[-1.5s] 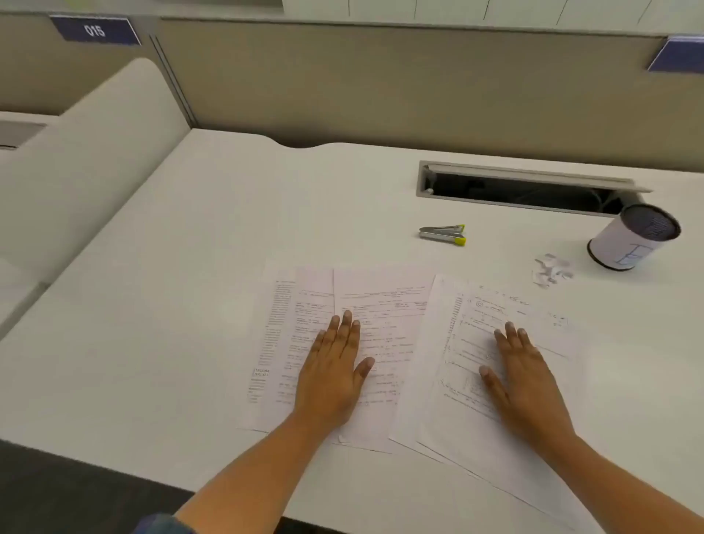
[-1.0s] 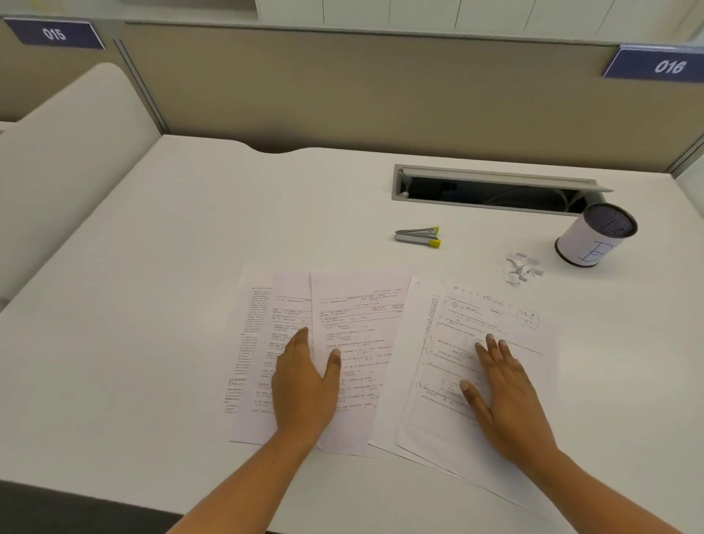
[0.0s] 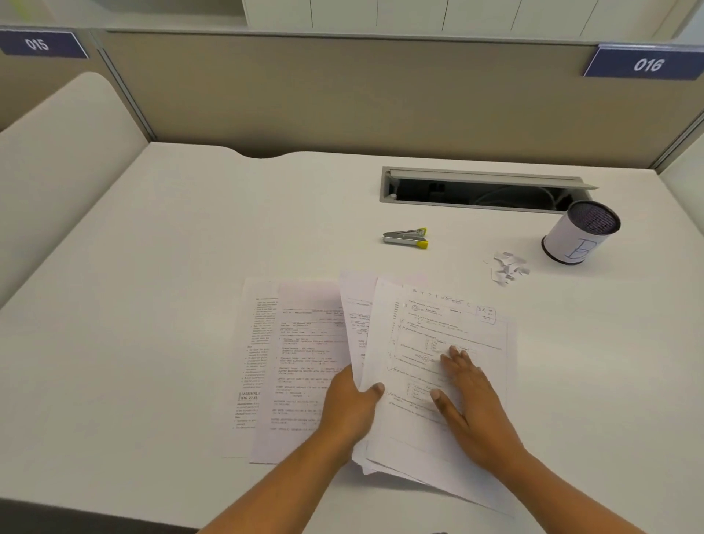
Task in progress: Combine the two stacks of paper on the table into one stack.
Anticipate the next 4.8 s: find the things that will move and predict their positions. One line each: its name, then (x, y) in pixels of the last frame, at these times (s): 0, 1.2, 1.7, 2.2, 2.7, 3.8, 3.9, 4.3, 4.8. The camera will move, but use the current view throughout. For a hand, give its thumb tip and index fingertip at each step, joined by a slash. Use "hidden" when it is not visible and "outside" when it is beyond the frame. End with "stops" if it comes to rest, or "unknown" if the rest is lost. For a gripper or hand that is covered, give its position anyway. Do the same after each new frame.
stack of printed paper sheets: (295, 369) (295, 369) (295, 369) (295, 369) (295, 369) (312, 372) (309, 374) (301, 361) (293, 354)
stack of paper sheets with handwritten marks: (435, 385) (441, 371) (462, 351) (431, 374) (435, 340) (463, 328) (458, 328) (458, 325) (474, 323)
left hand: (381, 381)/(377, 359) (358, 355)/(370, 355) (347, 356)/(357, 356) (352, 343)/(384, 357) (384, 345)/(386, 328) (301, 367)/(223, 345) (298, 367)/(227, 349) (283, 358)/(231, 348) (255, 348)/(246, 340)
right hand: (433, 387)/(442, 351) (500, 385)/(496, 379) (536, 367)/(525, 354) (481, 369)/(468, 359) (458, 364)/(456, 353) (485, 369)/(484, 365) (481, 369)/(482, 368) (483, 369)/(482, 368) (503, 366)/(500, 368)

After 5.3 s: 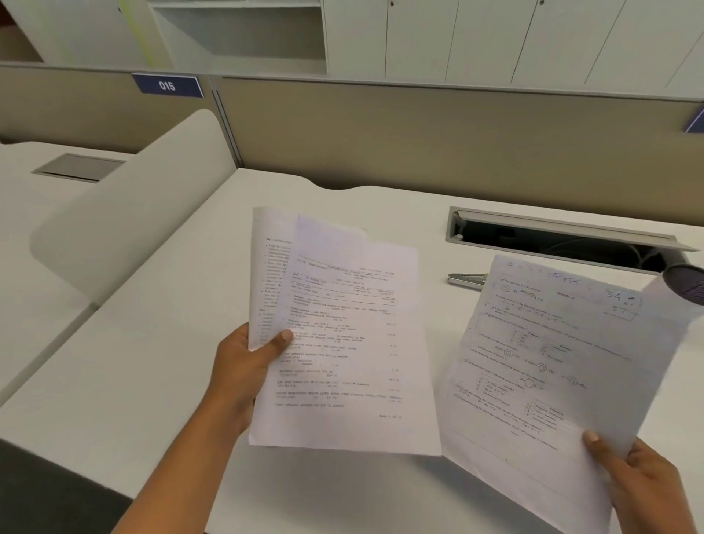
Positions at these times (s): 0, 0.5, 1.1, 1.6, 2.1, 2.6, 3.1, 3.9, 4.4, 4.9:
stack of printed paper sheets: (343, 341) (479, 402) (484, 404) (439, 440) (457, 431) (471, 417) (482, 413) (522, 305) (516, 329) (542, 331)
stack of paper sheets with handwritten marks: (556, 385) (499, 274) hidden hidden hidden hidden hidden hidden hidden hidden
left hand: (295, 331)/(289, 321) (418, 367)/(398, 347) (412, 354)/(391, 318) (381, 404)/(387, 395) (375, 391)/(393, 392) (403, 377)/(424, 385) (434, 362)/(439, 351) (473, 253)/(489, 255) (471, 293)/(471, 279) (482, 300)/(492, 275)
right hand: (582, 434)/(576, 432) (523, 420)/(510, 412) (599, 383)/(531, 384) (539, 444)/(534, 447) (545, 438)/(544, 447) (534, 413)/(535, 408) (519, 419)/(512, 375) (558, 314)/(565, 292) (541, 344)/(546, 315) (570, 336)/(580, 317)

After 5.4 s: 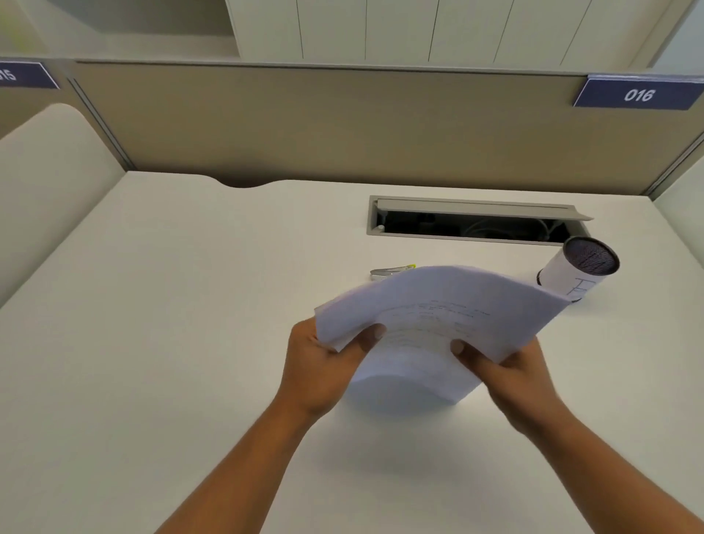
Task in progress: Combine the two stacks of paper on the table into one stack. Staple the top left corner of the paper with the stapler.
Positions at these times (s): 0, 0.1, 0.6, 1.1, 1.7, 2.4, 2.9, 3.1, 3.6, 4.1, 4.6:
stack of printed paper sheets: (429, 330) (425, 332) (434, 332) (404, 372) (383, 391) stops
small silver stapler with yellow tips: (392, 271) (392, 271) (392, 271) (392, 271) (392, 271) (408, 248) (364, 290) (355, 302) (348, 310) (357, 302) (384, 270)
left hand: (380, 325)/(381, 306) (376, 330)/(380, 310) (378, 346)/(380, 315) (335, 293)/(345, 284) (336, 315)/(335, 305) (335, 313)/(335, 302) (335, 318)/(330, 317) stops
right hand: (452, 341)/(455, 310) (439, 355)/(444, 322) (449, 360)/(454, 326) (437, 363)/(433, 362) (440, 292)/(441, 281) (405, 251)/(412, 237) (355, 309)/(345, 287) (351, 318)/(336, 298) (344, 320)/(338, 308) (348, 316)/(342, 299) (396, 280)/(396, 262)

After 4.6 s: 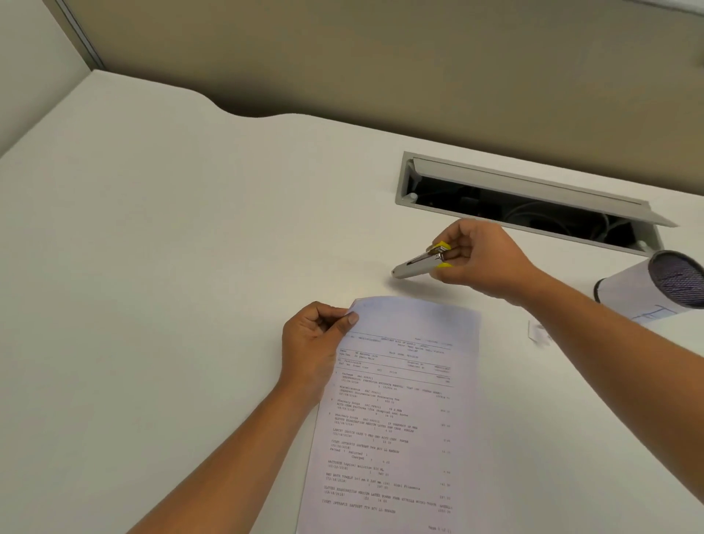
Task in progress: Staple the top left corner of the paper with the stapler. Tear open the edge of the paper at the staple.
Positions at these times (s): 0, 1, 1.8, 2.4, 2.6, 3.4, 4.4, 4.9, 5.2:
stack of printed paper sheets: (396, 418) (408, 426) outside outside outside outside outside outside (555, 528)
small silver stapler with yellow tips: (422, 263) (441, 283) stops
left hand: (355, 317)/(349, 316) (369, 329)/(367, 316) outside outside outside outside outside outside/(616, 528) (466, 503)/(529, 446)
right hand: (434, 276)/(437, 252) (465, 274)/(470, 268) outside outside outside unknown

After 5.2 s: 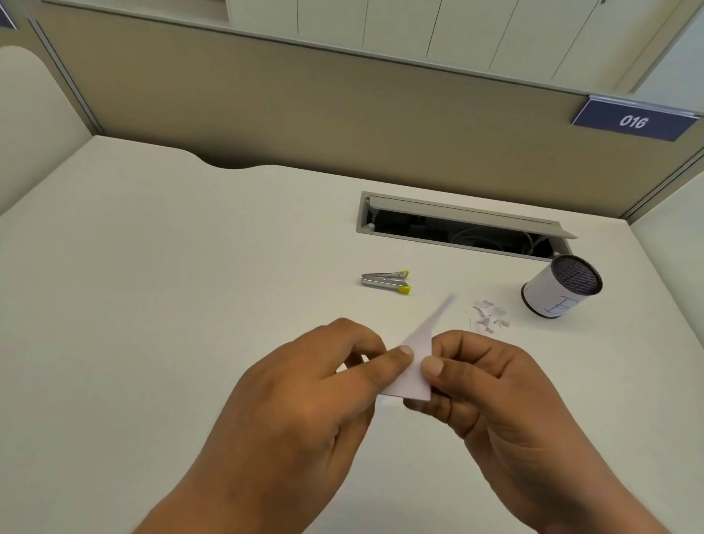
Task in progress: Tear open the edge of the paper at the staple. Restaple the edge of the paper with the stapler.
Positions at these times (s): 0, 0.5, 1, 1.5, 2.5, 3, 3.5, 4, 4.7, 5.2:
stack of printed paper sheets: (412, 363) (368, 359) (354, 350) (358, 333) (306, 476) (288, 479) (268, 483) (245, 487) (142, 527) (266, 375)
small silver stapler with yellow tips: (386, 282) (386, 282) (381, 279) (438, 235) (440, 458) (464, 472) (497, 491) (543, 517) (530, 527) outside
left hand: (372, 369)/(406, 334) (327, 327)/(355, 302) (324, 310)/(346, 296) (328, 304)/(349, 308) (370, 430)/(409, 442) unknown
right hand: (438, 379)/(417, 379) (424, 271)/(425, 289) (378, 287)/(375, 270) (451, 211)/(424, 228) (417, 401)/(428, 392) unknown

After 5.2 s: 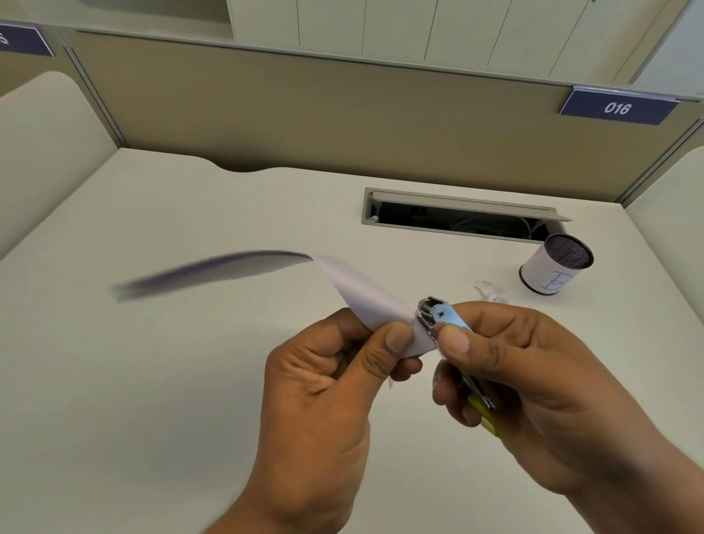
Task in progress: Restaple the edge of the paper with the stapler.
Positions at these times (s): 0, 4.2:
stack of printed paper sheets: (297, 270) (273, 371)
left hand: (425, 335)/(426, 312) (433, 329)/(456, 315)

